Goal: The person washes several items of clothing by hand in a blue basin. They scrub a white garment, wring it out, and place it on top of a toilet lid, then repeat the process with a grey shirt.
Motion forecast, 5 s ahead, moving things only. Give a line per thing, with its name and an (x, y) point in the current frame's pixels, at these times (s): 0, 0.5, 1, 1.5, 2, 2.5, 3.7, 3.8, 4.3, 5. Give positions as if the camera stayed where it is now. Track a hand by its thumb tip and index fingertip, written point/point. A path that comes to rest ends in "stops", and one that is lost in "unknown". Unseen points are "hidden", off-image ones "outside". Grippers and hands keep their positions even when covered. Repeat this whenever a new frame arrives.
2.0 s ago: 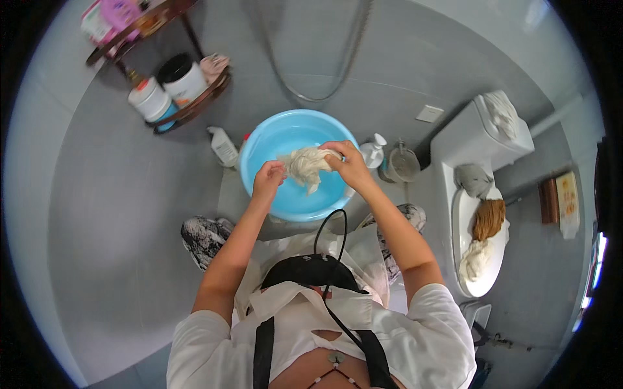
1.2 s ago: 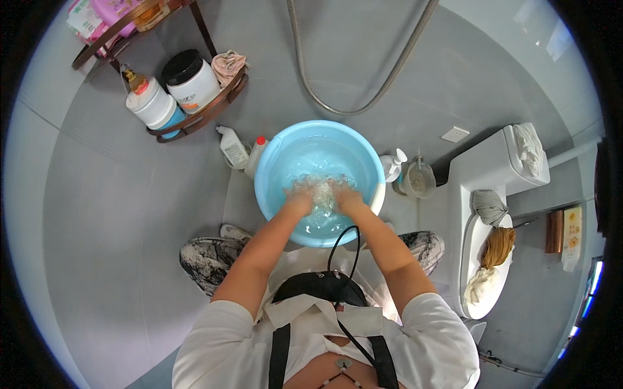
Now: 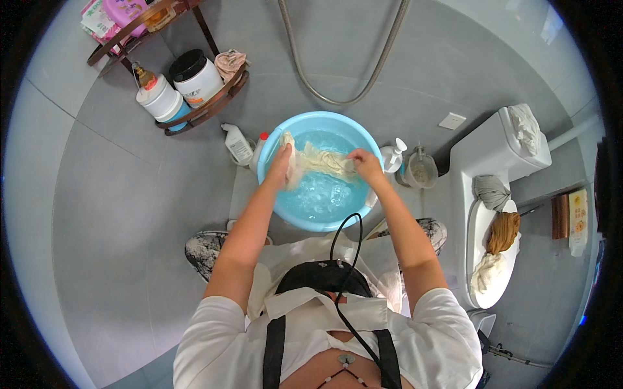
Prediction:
cream white garment: (319, 162) (326, 166) (329, 165) (312, 174) (324, 163) (325, 139) (323, 182) (324, 185) (324, 179) (321, 178)
left hand: (289, 145)/(292, 144) (308, 188)/(311, 181) (307, 187)/(314, 176) (315, 142)/(314, 137) (299, 155)/(293, 147) (287, 114)/(292, 103) (312, 171)/(307, 160) (311, 173)/(305, 163) (294, 153)/(297, 155) (299, 150)/(311, 147)
right hand: (355, 160)/(349, 156) (344, 178)/(338, 172) (327, 190)/(328, 190) (316, 178)/(318, 166) (351, 143)/(347, 134) (375, 116)/(368, 101) (339, 169)/(341, 164) (340, 171)/(343, 166) (345, 151)/(343, 154) (320, 160)/(322, 151)

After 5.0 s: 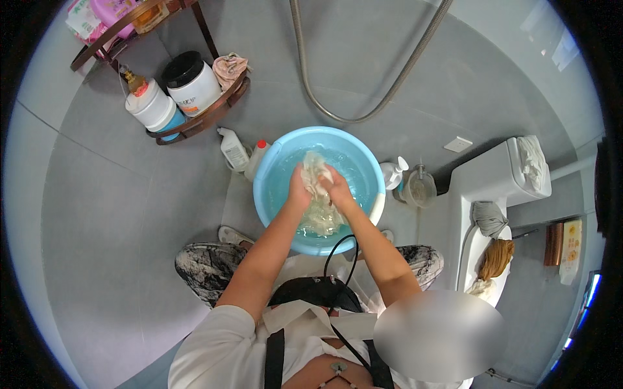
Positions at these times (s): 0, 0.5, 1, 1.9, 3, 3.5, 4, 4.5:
cream white garment: (318, 194) (318, 210) (324, 195) (323, 202) (324, 201) (325, 193) (321, 202) (321, 196)
left hand: (297, 163)/(311, 160) (305, 164)/(314, 166) (293, 168)/(294, 157) (281, 175)/(282, 168) (285, 183)/(282, 178) (294, 158)/(303, 157) (303, 185)/(299, 178) (300, 161)/(317, 163)
right hand: (320, 177)/(322, 166) (310, 181)/(317, 183) (360, 168)/(361, 160) (362, 177)/(361, 175) (363, 176)/(360, 175) (352, 167)/(347, 162) (341, 183)/(343, 179) (315, 181)/(316, 174)

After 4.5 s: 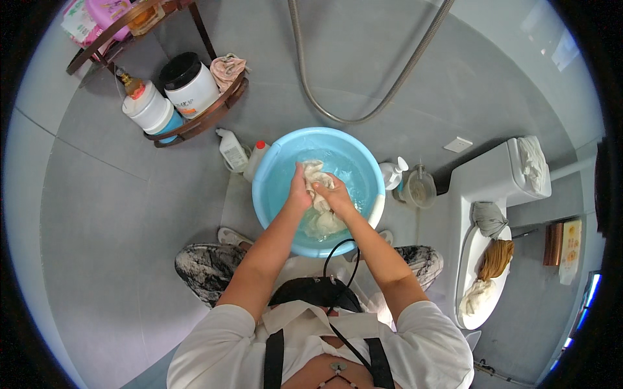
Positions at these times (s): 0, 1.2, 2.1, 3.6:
cream white garment: (320, 197) (322, 207) (330, 206) (325, 205)
left hand: (299, 162)/(316, 164) (295, 181)/(299, 181) (316, 166)/(328, 167) (311, 161)/(319, 166)
right hand: (314, 183)/(315, 175) (332, 189)/(344, 181) (328, 162)/(332, 166) (326, 164)/(330, 166)

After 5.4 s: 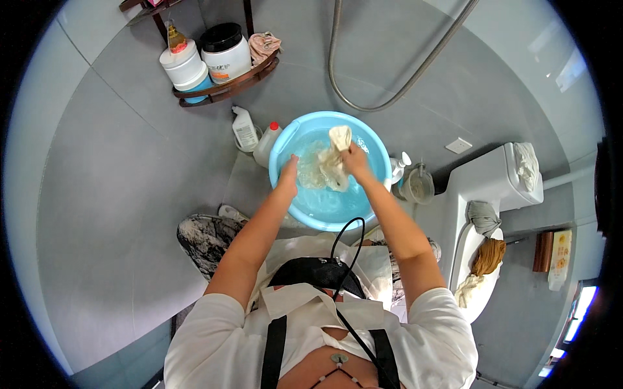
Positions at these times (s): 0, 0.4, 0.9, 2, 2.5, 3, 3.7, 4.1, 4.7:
cream white garment: (330, 161) (357, 109) (348, 171) (331, 173) (332, 176) (335, 173) (337, 172) (329, 169) (333, 181)
left hand: (296, 154)/(297, 157) (297, 150)/(307, 155) (302, 150)/(304, 150) (303, 162)/(298, 157) (319, 150)/(329, 153) (312, 146)/(317, 152) (301, 139)/(303, 147) (306, 159)/(303, 158) (317, 145)/(326, 152)
right hand: (341, 146)/(341, 143) (401, 80)/(384, 77) (375, 150)/(371, 148) (330, 177)/(335, 166) (328, 173)/(328, 170) (350, 164)/(348, 164) (350, 161)/(353, 154) (329, 185)/(329, 170) (326, 177)/(323, 167)

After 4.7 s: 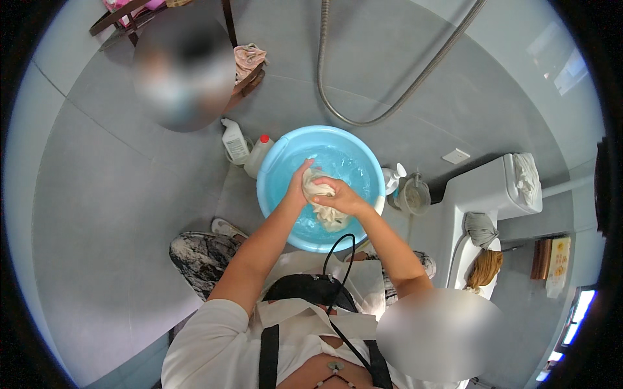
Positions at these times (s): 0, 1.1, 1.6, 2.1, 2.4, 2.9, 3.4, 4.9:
cream white garment: (324, 198) (317, 196) (321, 175) (326, 172) (331, 172) (332, 165) (335, 165) (328, 193)
left hand: (307, 160)/(318, 166) (296, 171)/(291, 169) (302, 163)/(315, 165) (306, 149)/(324, 149) (322, 144)/(338, 150) (320, 142)/(327, 146) (321, 140)/(326, 154) (302, 180)/(296, 174)
right hand: (315, 196)/(313, 184) (328, 200)/(329, 182) (333, 176)/(331, 162) (331, 184)/(338, 160) (324, 185)/(332, 164) (330, 157)/(335, 151) (348, 146)/(339, 146) (333, 173)/(330, 170)

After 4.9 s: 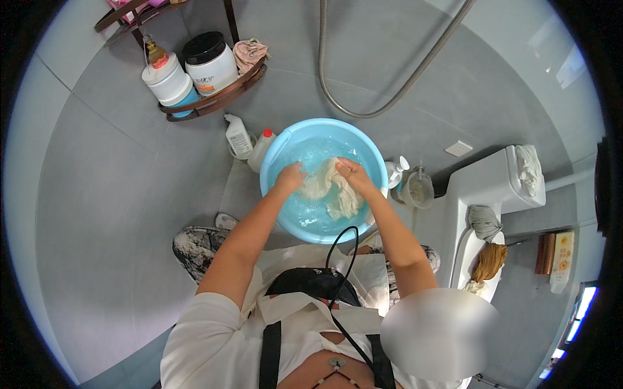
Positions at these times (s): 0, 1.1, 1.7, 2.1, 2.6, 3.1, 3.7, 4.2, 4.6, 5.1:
cream white garment: (332, 187) (324, 175) (327, 182) (329, 194) (328, 194) (321, 177) (326, 186) (324, 189) (333, 177) (325, 186)
left hand: (307, 173)/(301, 168) (294, 162)/(298, 158) (304, 167)/(302, 168) (303, 155)/(317, 156) (318, 163)/(324, 165) (286, 157)/(290, 160) (300, 155)/(314, 156) (314, 157)/(323, 160) (300, 154)/(301, 156) (310, 175)/(303, 170)
right hand: (337, 166)/(334, 163) (348, 180)/(344, 157) (325, 185)/(325, 171) (321, 182)/(315, 170) (332, 164)/(335, 169) (332, 188)/(334, 169) (322, 175)/(317, 165) (328, 161)/(333, 167) (350, 159)/(350, 160) (336, 188)/(335, 176)

